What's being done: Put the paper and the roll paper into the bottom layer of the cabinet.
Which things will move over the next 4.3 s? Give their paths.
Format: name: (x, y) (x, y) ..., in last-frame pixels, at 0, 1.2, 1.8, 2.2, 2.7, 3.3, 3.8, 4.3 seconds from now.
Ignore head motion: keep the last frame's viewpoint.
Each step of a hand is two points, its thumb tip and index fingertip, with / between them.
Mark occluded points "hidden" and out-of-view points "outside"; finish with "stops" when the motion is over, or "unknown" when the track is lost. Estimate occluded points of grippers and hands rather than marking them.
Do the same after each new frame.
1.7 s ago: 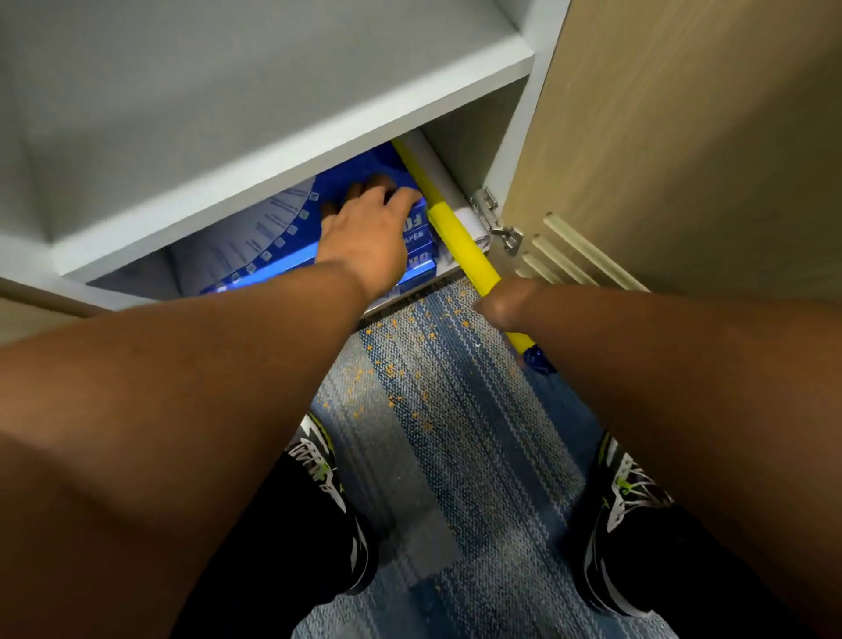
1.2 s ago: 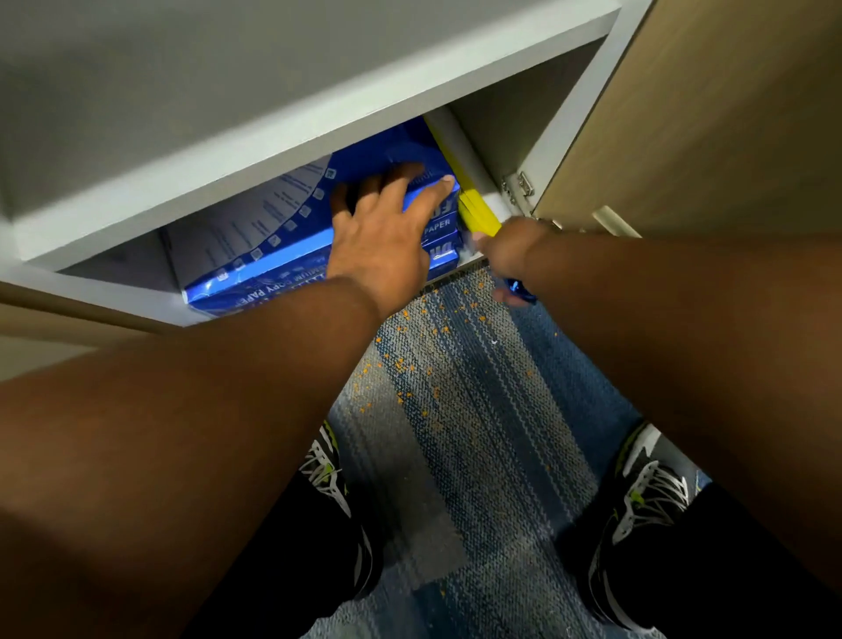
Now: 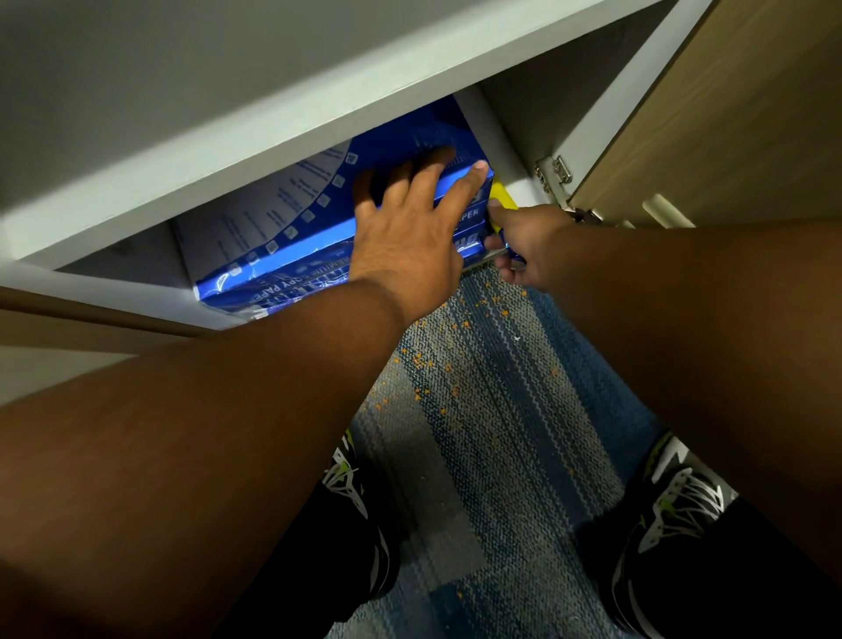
yellow paper roll: (500, 195) hidden (514, 161) (515, 158) (525, 154) stops
left hand: (450, 246)/(473, 154) (487, 194)/(482, 164) (487, 197)/(481, 167) (486, 195)/(481, 165) (486, 196)/(480, 163) (435, 293)/(445, 236) unknown

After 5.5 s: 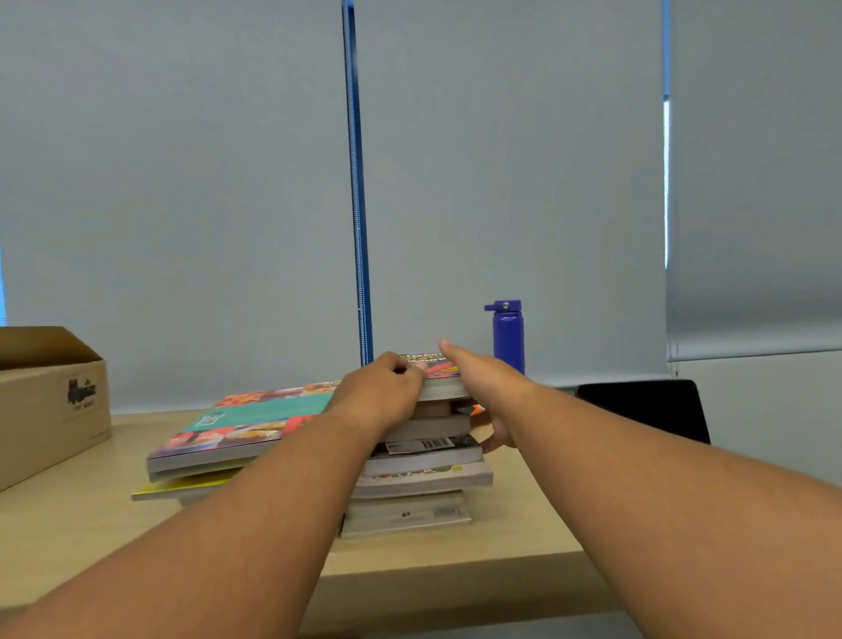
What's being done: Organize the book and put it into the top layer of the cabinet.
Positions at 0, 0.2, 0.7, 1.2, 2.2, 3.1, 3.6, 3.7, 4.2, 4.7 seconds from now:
Oxford Colour Thesaurus: (434, 372) (429, 378) (440, 386) (413, 362) (474, 359) (537, 453) stops
white paperback with spires picture: (432, 408) (432, 408) (432, 408) (432, 408) (432, 408) (434, 340) (528, 372) (544, 402) (468, 300) (468, 300)
Walking with God book: hidden hidden hidden (434, 383) (434, 383) (434, 383) (434, 383) (434, 383) (453, 386) (565, 440)
left hand: (421, 361)/(412, 365) (414, 361)/(396, 376) (418, 373)/(391, 357) (411, 367)/(388, 389) (437, 345)/(430, 378) (431, 368)/(424, 363) (440, 375)/(423, 378) (446, 378)/(424, 378) (442, 379)/(426, 366) (439, 395)/(423, 380)
right hand: (435, 341)/(447, 381) (437, 365)/(454, 393) (440, 375)/(447, 400) (417, 366)/(439, 386) (479, 364)/(482, 378) (457, 366)/(468, 382) (574, 398)/(576, 401) (588, 425)/(595, 431) (461, 373)/(469, 388) (581, 420)/(600, 421)

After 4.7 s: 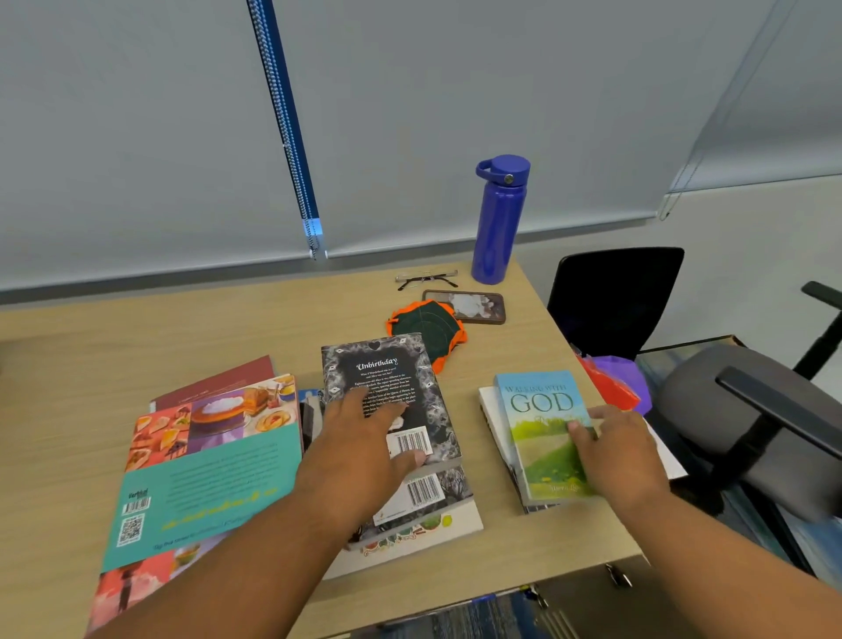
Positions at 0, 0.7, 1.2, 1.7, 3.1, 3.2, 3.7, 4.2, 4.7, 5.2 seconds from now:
black Unbirthday book: (391, 399) (422, 414) (375, 407) (414, 368) (326, 320) (326, 330) stops
black Mirror Mirror book: (418, 493) (418, 493) (418, 493) (418, 493) (418, 493) (418, 493) (387, 455) (401, 461) (351, 437) (392, 389)
left hand: (426, 443)/(400, 386) (402, 446)/(382, 389) (368, 337)/(390, 377) (385, 364)/(368, 325) (283, 425)/(288, 405) (284, 426)/(288, 406) (316, 435)/(329, 422) (375, 465)/(372, 457) (373, 394)/(365, 386) (368, 393)/(364, 353)
right hand: (573, 422)/(589, 409) (440, 417)/(456, 425) (427, 391)/(406, 395) (439, 386)/(445, 348) (354, 323)/(362, 332) (366, 346)/(375, 348) (390, 417)/(437, 446) (437, 421)/(459, 430) (401, 403)/(390, 405) (429, 442)/(431, 398)

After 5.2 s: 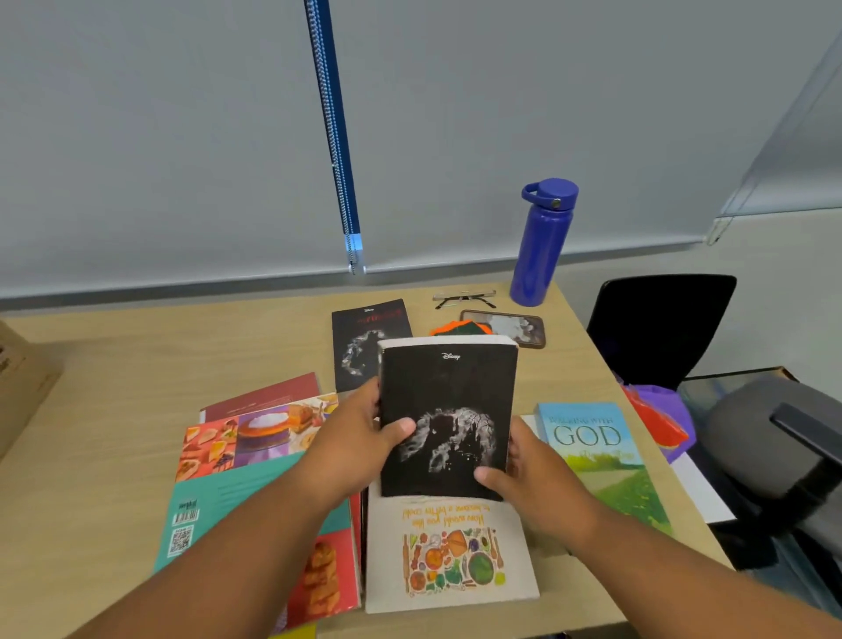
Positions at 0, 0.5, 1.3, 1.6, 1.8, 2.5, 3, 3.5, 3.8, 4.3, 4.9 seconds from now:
black Mirror Mirror book: (447, 419) (365, 326) (306, 329) stops
white cookbook with vegetable drawings: (450, 534) (450, 534) (459, 496) (476, 475) (467, 434) (399, 363) (217, 332) (199, 357) stops
teal dessert cookbook: (250, 487) (250, 487) (250, 487) (250, 487) (250, 487) (250, 487) (250, 487) (250, 487) (247, 515) (283, 441) (305, 449)
left hand: (416, 418)/(414, 378) (325, 429)/(331, 402) (424, 445)/(423, 393) (437, 409)/(435, 392) (406, 390)/(410, 382) (345, 369)/(358, 362) (209, 349)/(211, 348) (233, 380)/(208, 342) (266, 416)/(267, 404) (270, 383)/(255, 340) (259, 396)/(256, 404)
right hand: (473, 472)/(476, 426) (405, 346)/(411, 344) (498, 438)/(493, 441) (475, 396)/(468, 389) (519, 376)/(529, 345) (430, 332)/(432, 324) (266, 360)/(286, 347) (301, 420)/(337, 444) (297, 436)/(332, 441) (362, 344)/(363, 360) (390, 406)/(419, 416)

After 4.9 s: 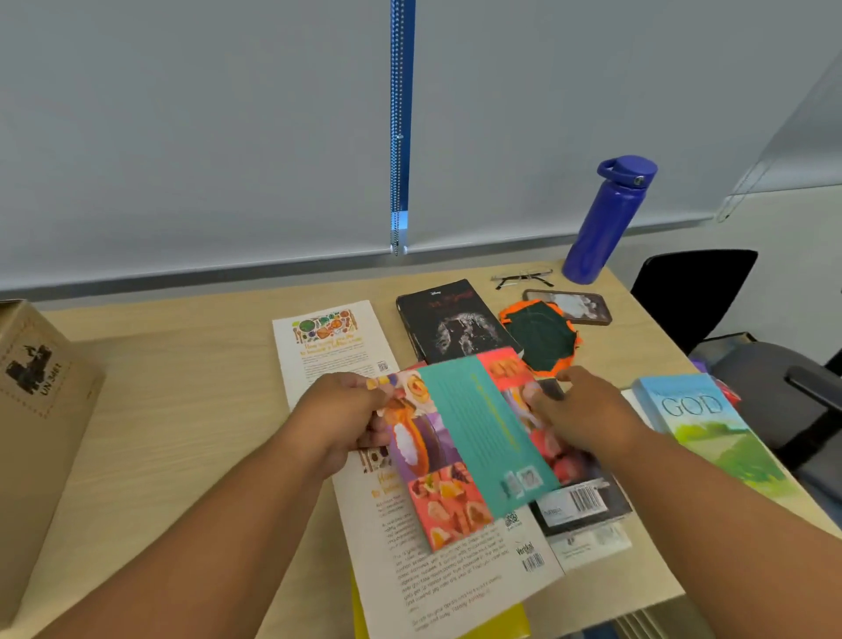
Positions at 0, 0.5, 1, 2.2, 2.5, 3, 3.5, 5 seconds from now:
teal dessert cookbook: (476, 441) (471, 386) (329, 345) (329, 359) (302, 370) stops
white cookbook with vegetable drawings: (434, 560) (434, 560) (419, 477) (460, 485) (482, 459) (471, 505) (407, 403) (361, 369)
red Legal Writing book: (392, 389) (392, 389) (392, 389) (392, 389) (392, 389) (392, 389) (392, 389) (499, 452)
left hand: (391, 389)/(385, 397) (426, 390)/(430, 378) (295, 361)/(297, 358) (340, 323)/(340, 341) (410, 359)/(397, 342) (434, 386)/(428, 365) (369, 363)/(366, 365) (434, 398)/(430, 394)
right hand: (525, 390)/(547, 398) (504, 370)/(503, 372) (408, 433)/(454, 376) (508, 358)/(502, 361) (511, 318)/(497, 314) (465, 378)/(444, 372) (466, 351)/(506, 327) (485, 369)/(478, 364)

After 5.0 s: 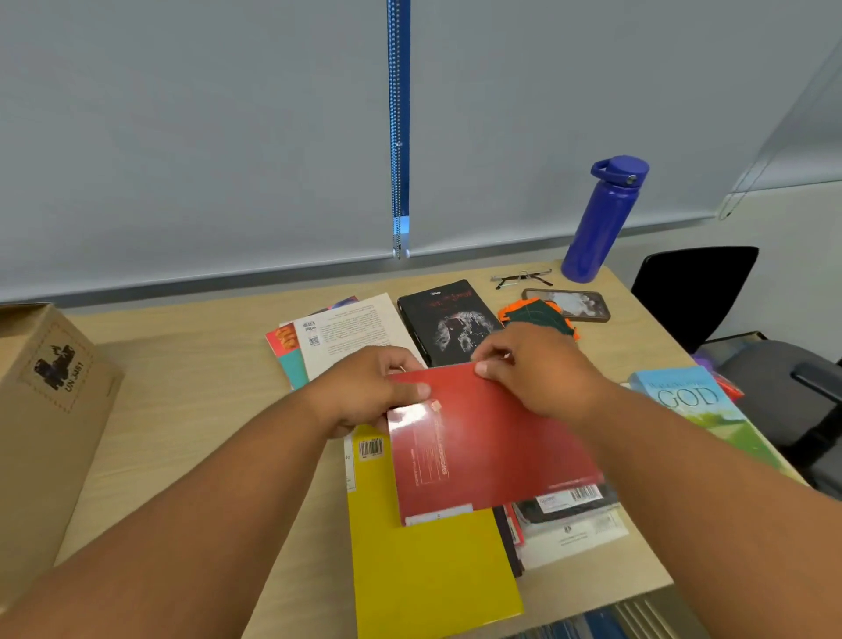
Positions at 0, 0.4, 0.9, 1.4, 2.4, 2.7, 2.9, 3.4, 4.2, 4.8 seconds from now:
red Legal Writing book: (489, 437) (467, 378) (421, 376) (362, 343) (329, 347) stops
yellow Philippine Constitution book: (428, 553) (428, 553) (428, 553) (419, 510) (443, 351) (433, 397) (430, 380) (424, 385) (360, 357) (360, 357)
black As Old As Time book: (508, 543) (508, 543) (508, 543) (508, 543) (508, 543) (508, 543) (508, 543) (508, 543) (443, 491) (491, 422)
left hand: (429, 389)/(425, 386) (402, 384)/(404, 381) (382, 313)/(414, 343) (331, 377)/(334, 357) (379, 287)/(374, 299) (412, 378)/(397, 409) (379, 391)/(358, 357) (385, 387)/(381, 366) (398, 425)/(378, 429) (450, 426)/(449, 382)
right hand: (477, 361)/(471, 357) (496, 357)/(497, 348) (436, 330)/(404, 351) (419, 432)/(453, 388) (537, 289)/(488, 357) (473, 411)/(488, 366) (474, 433)/(459, 398) (461, 386)/(450, 376) (452, 475)/(480, 448) (492, 486)/(492, 437)

